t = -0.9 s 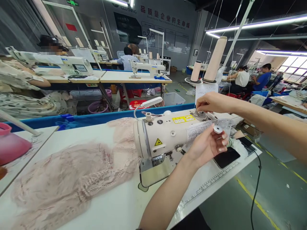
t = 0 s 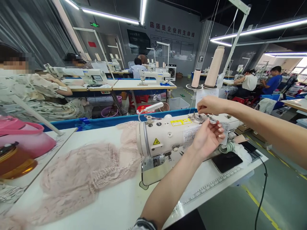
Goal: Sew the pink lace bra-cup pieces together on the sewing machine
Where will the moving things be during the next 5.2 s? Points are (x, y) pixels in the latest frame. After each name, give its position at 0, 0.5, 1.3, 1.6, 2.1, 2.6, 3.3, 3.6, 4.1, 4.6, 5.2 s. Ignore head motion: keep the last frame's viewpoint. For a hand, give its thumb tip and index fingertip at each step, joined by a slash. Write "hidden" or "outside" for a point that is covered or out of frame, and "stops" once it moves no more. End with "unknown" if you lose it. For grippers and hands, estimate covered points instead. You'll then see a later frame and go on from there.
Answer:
white thread bobbin: (213, 120) (204, 130) (204, 131) (203, 130) (204, 129) (204, 129) (205, 131) (205, 131) (205, 130) (205, 130) (201, 153)
green thread snips: (182, 153) hidden hidden hidden hidden hidden (206, 121) (205, 120) (205, 120) (204, 120) (215, 135)
left hand: (210, 118)/(217, 123) (201, 127)/(208, 133) (200, 128)/(207, 132) (200, 128)/(207, 131) (201, 127)/(209, 130) (200, 127)/(209, 131) (201, 129)/(210, 134) (202, 129)/(209, 133) (202, 129)/(209, 132) (201, 128)/(209, 132) (199, 146)/(205, 156)
right hand: (201, 112)/(203, 114) (198, 120)/(195, 118) (202, 110)/(194, 113) (207, 112)/(200, 115) (206, 155)/(209, 159) (194, 152)/(188, 149) (218, 122)/(212, 119) (217, 121)/(211, 120) (217, 122)/(210, 121) (215, 121)/(210, 121) (222, 139)/(216, 132)

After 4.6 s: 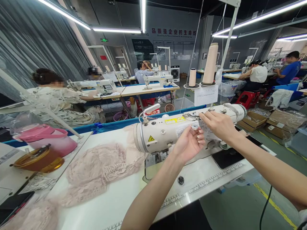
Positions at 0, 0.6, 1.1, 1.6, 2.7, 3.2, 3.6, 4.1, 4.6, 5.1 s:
white thread bobbin: (195, 127) (191, 148) (177, 169) (144, 195) (160, 192) hidden hidden hidden hidden hidden
green thread snips: (197, 117) (207, 131) (198, 146) (184, 154) (189, 155) stops
metal bobbin case: (181, 180) (181, 180) (181, 180) (181, 180) (183, 172) (160, 192) (160, 191) (160, 191) (160, 191) (159, 204)
black smartphone: (227, 157) (227, 157) (227, 157) (227, 157) (227, 157) (227, 157) (227, 157) (221, 163) (224, 164) (220, 167)
left hand: (192, 125)/(198, 128) (190, 142)/(195, 151) (177, 163)/(180, 176) (145, 188)/(146, 199) (165, 193)/(157, 193) (155, 201)/(146, 199) (153, 198)/(147, 196) (152, 197)/(147, 193) (152, 199)/(147, 195) (162, 224)/(163, 201)
right hand: (207, 118)/(203, 118) (213, 134)/(207, 128) (205, 150)/(198, 143) (189, 155)/(185, 152) (185, 176)/(185, 172) (160, 193)/(162, 192) (165, 188)/(166, 182) (225, 156)/(223, 153) (229, 158)/(227, 156) (188, 188)/(181, 186)

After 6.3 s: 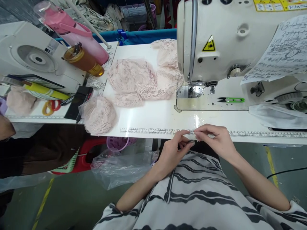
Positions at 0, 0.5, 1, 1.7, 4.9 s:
metal bobbin case: (191, 141) (188, 139) (190, 137) (193, 135) hidden
left hand: (191, 144)/(190, 133) (189, 143)/(190, 134) (193, 148)/(202, 139) (190, 140)/(197, 133) unknown
right hand: (196, 133)/(193, 135) (199, 136)/(200, 140) (203, 131)/(203, 134) (198, 135)/(199, 141) unknown

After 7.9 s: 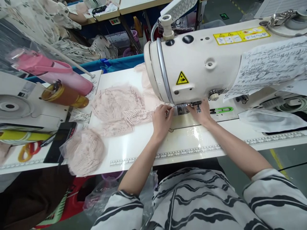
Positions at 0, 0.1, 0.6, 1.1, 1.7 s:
left hand: (172, 109)/(172, 112) (172, 109)/(172, 113) (173, 110)/(173, 112) (180, 111)/(180, 112) (174, 110)/(175, 112)
right hand: (187, 104)/(189, 107) (187, 104)/(189, 107) (191, 105)/(191, 109) (190, 110)/(188, 113) (212, 108)/(212, 112)

